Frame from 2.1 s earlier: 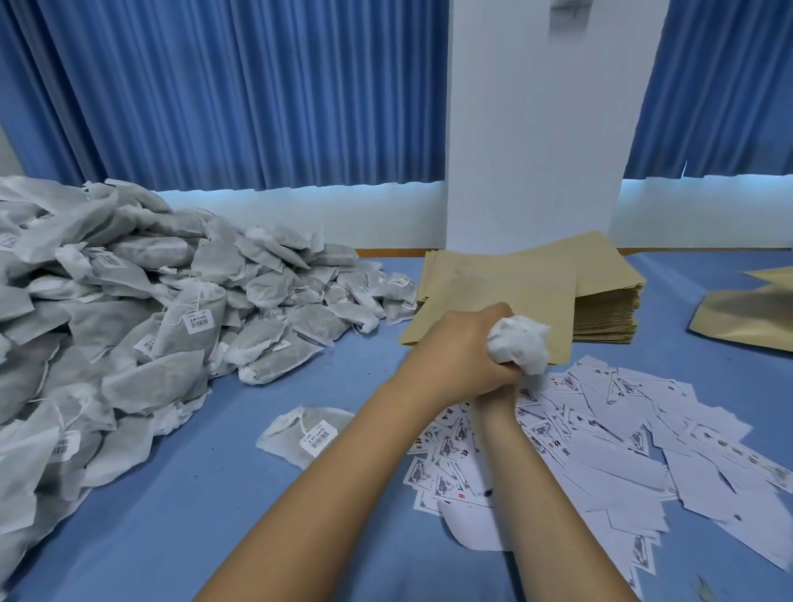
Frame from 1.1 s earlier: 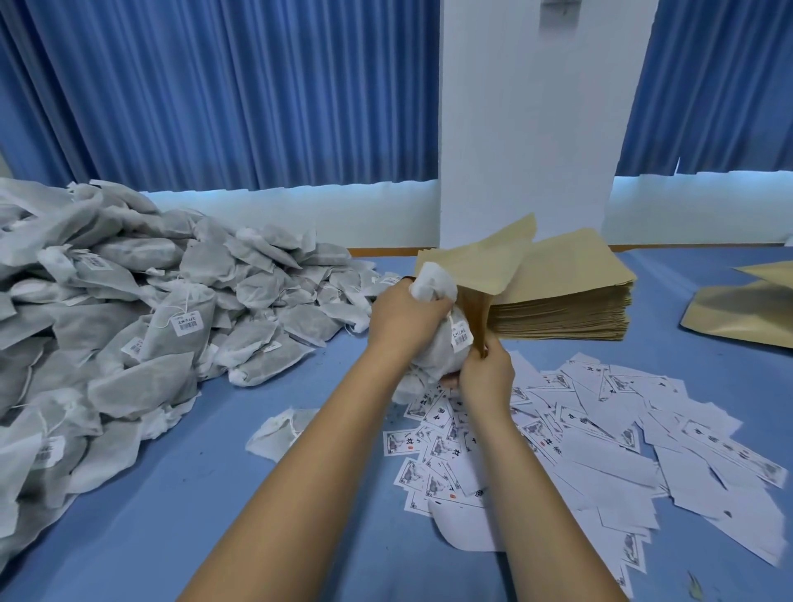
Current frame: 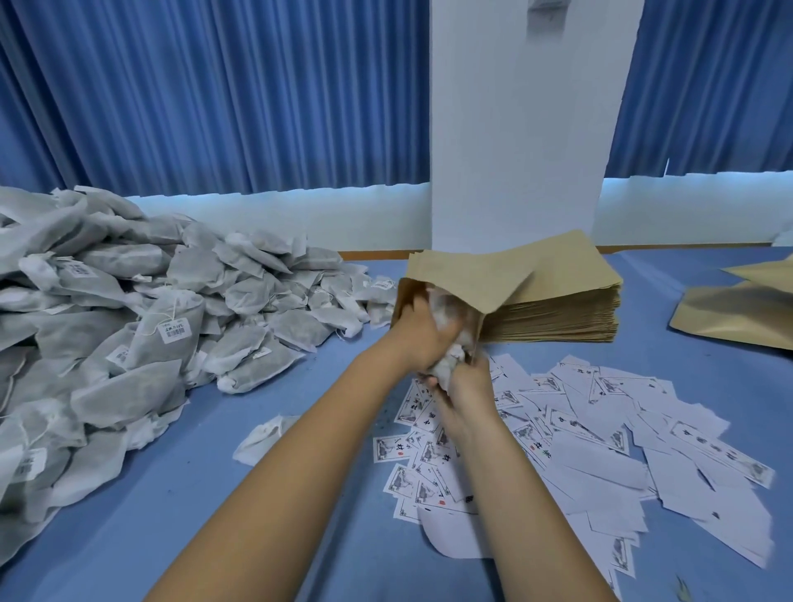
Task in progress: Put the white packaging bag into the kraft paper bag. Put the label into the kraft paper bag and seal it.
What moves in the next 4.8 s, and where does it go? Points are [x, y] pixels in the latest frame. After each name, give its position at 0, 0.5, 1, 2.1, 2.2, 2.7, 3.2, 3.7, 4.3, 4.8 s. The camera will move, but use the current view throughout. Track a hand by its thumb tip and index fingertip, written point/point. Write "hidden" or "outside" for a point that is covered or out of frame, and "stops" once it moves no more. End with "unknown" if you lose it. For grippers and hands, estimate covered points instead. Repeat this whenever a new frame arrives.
kraft paper bag: [461, 283] [440, 277] [445, 288] [398, 275] [386, 287] [377, 283] [359, 325] [356, 329] [360, 329] [346, 317]
bunch of white sachets: [449, 333] [450, 316] [435, 308] hidden hidden hidden hidden hidden hidden hidden
white sachet with barcode tag: [266, 439] [266, 439] [266, 439] hidden hidden hidden hidden [378, 397] [380, 392] [362, 367]
printed paper label: hidden hidden hidden hidden hidden hidden hidden hidden [471, 375] [387, 351]
left hand: [462, 321]/[422, 297] [443, 319]/[446, 275] [373, 355]/[373, 338] [422, 284]/[407, 272] [399, 294]/[387, 287] [416, 301]/[412, 290] [350, 326]/[353, 297] [371, 381]/[373, 347] [339, 395]/[349, 330] [327, 353]/[324, 352]
right hand: [433, 358]/[445, 337] [416, 368]/[405, 358] [423, 355]/[424, 357] [414, 365]/[410, 360] [410, 370]/[402, 363] [430, 350]/[418, 326] [415, 354]/[398, 332] [489, 403]/[470, 398] [500, 378]/[482, 374] [409, 345]/[403, 350]

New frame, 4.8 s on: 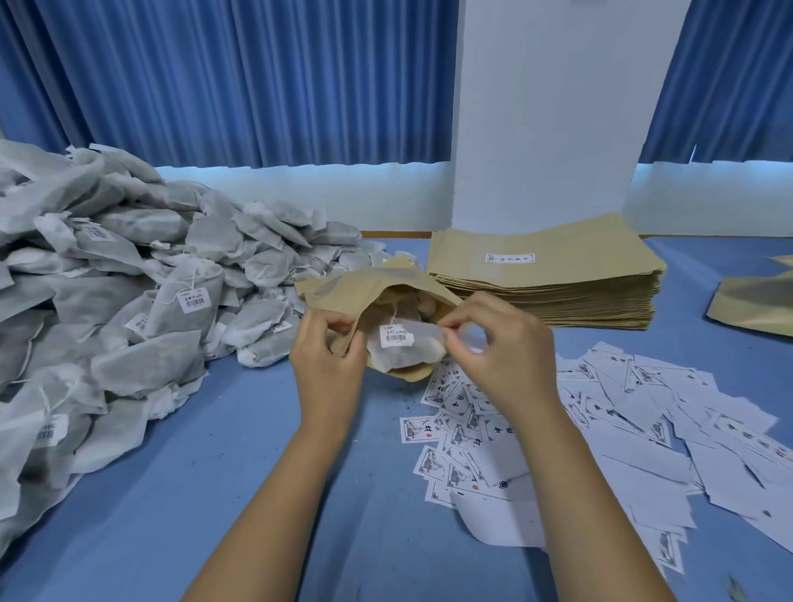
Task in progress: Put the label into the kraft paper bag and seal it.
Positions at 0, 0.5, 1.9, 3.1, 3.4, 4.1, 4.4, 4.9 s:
kraft paper bag: [378, 292] [383, 294] [369, 315] [383, 329] [380, 337] [384, 336] [390, 329] [383, 334]
white sachet with barcode tag: [403, 344] [389, 359] hidden hidden hidden hidden hidden hidden
printed paper label: [424, 329] [386, 337] hidden hidden hidden hidden hidden hidden
left hand: [356, 329]/[354, 328] [349, 320]/[349, 335] [386, 354]/[394, 304] [395, 388]/[415, 334] [433, 399]/[409, 345] [468, 379]/[478, 412] [406, 354]/[417, 381] [393, 368]/[397, 383]
right hand: [448, 323]/[442, 328] [404, 364]/[397, 343] [414, 371]/[411, 367] [405, 406]/[394, 396] [471, 373]/[495, 379] [456, 353]/[467, 359] [454, 347]/[457, 347] [422, 359]/[428, 355]

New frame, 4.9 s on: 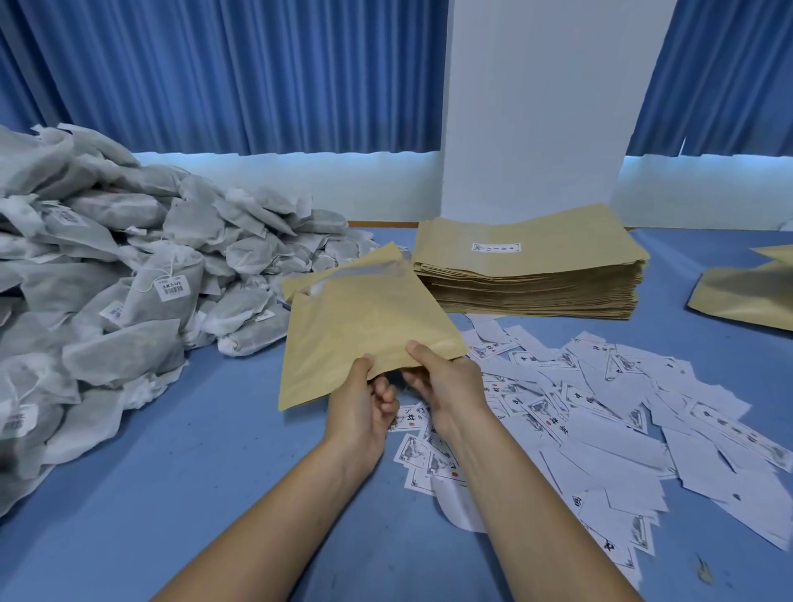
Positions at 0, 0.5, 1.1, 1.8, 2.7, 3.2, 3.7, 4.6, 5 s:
kraft paper bag: [365, 323] [371, 322] [382, 316] [387, 312] [389, 314] [386, 316] [361, 318] [345, 263] [559, 288]
left hand: [375, 356]/[378, 371] [380, 356]/[385, 377] [358, 353]/[354, 375] [355, 361]/[361, 380] [363, 352]/[375, 363] [356, 353]/[356, 370] [343, 342]/[341, 374] [285, 305]/[282, 296] [540, 314]/[546, 307]
right hand: [404, 347]/[411, 344] [390, 355]/[394, 350] [385, 348]/[393, 344] [363, 362]/[368, 360] [412, 343]/[416, 338] [446, 341]/[453, 336] [439, 344]/[442, 344] [384, 337]/[378, 302] [647, 386]/[644, 344]

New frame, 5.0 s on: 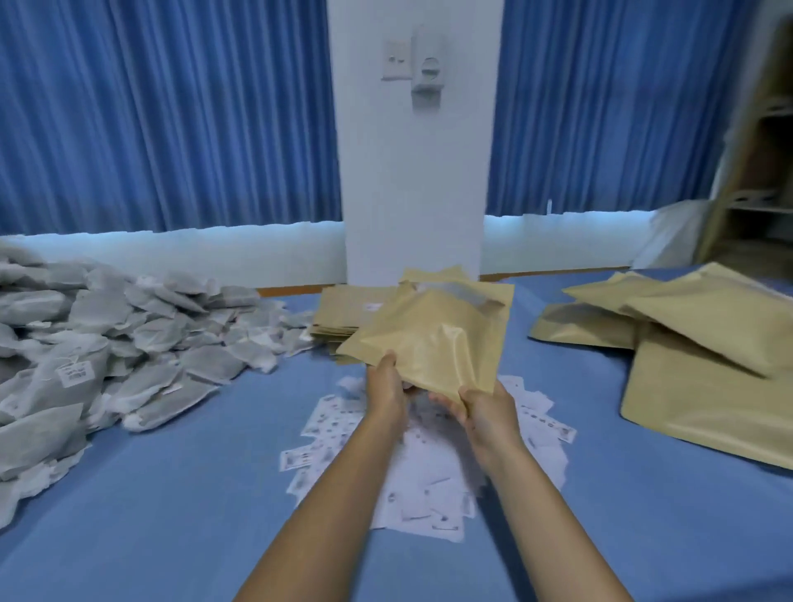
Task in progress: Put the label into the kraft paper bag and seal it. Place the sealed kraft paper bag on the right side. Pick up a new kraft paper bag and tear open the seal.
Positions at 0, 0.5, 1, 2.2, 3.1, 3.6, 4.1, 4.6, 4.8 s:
kraft paper bag: [436, 333] [617, 276] [620, 292] stops
kraft paper bag with sticker: [359, 304] [359, 304] [359, 304] [386, 346] [363, 331] [350, 331] [338, 332] [328, 351] [344, 332]
left hand: [392, 356]/[399, 349] [617, 283]/[637, 285] [510, 337]/[522, 339] [318, 371]/[341, 350] [372, 378]/[371, 378] [372, 385]/[364, 377] [362, 374]/[363, 372] [361, 395]/[375, 367] [368, 372]/[382, 372]
right hand: [460, 396]/[459, 367] [670, 295]/[666, 293] [500, 334]/[481, 347] [441, 343]/[430, 343] [370, 373]/[367, 367] [371, 371]/[366, 361] [375, 377]/[373, 385] [382, 394]/[376, 403] [397, 379]/[391, 376]

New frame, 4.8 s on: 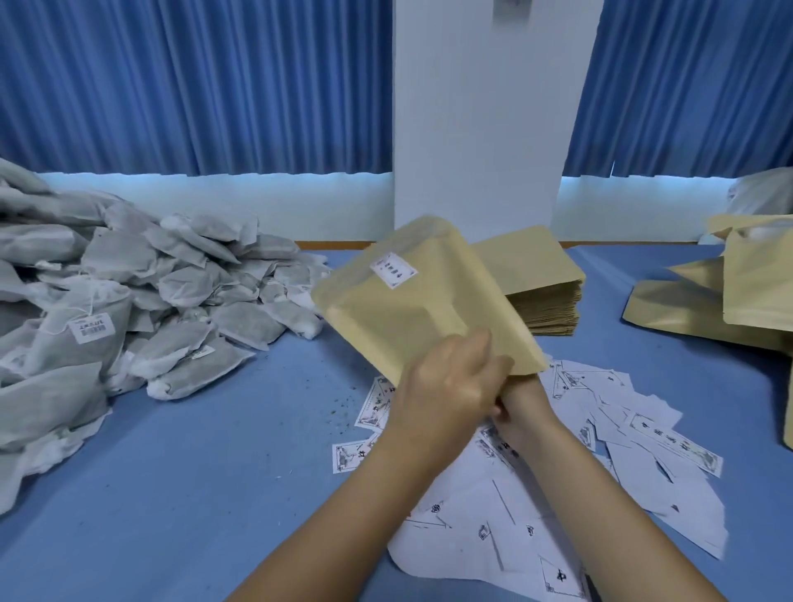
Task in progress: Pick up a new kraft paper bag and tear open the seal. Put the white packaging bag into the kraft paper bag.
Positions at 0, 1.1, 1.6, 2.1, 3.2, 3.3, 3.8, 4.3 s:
kraft paper bag with sticker: [428, 304] [442, 291] [454, 284] [437, 275] [442, 273] [446, 270] [450, 271] [454, 287]
bunch of white sachets: [186, 360] [259, 398] [357, 353] [464, 312] [417, 265] [420, 262] [431, 266] [443, 284]
small white sachet with tag: [295, 318] [295, 318] [295, 318] [295, 318] [295, 318] [295, 318] [299, 308] [304, 351]
left hand: [468, 365]/[485, 365] [349, 398]/[300, 367] [425, 326]/[432, 309] [502, 304]/[473, 296] [323, 311]/[298, 282] [334, 322]/[306, 287] [325, 322]/[313, 323] [320, 367]/[313, 354]
right hand: [483, 367]/[479, 365] [456, 341]/[445, 330] [463, 349]/[448, 340] [452, 326]/[446, 321] [452, 314]/[439, 315] [455, 315]/[442, 313] [461, 319]/[453, 311] [466, 337]/[459, 329]

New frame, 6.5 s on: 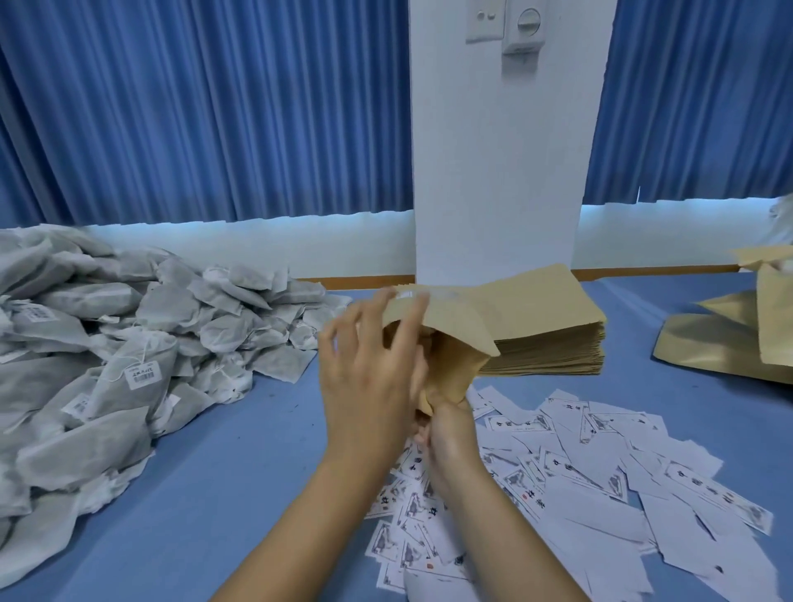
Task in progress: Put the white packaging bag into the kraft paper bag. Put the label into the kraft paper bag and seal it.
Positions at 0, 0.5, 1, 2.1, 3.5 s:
kraft paper bag with sticker: [440, 335] [388, 360] [380, 352] [371, 358] [363, 395]
left hand: [399, 338]/[410, 300] [431, 445]/[435, 464] [397, 404]/[393, 366] [341, 379]/[344, 362] [391, 422]/[392, 446]
right hand: [426, 391]/[422, 385] [436, 376]/[416, 378] [398, 415]/[394, 396] [387, 398]/[377, 390] [432, 400]/[420, 404]

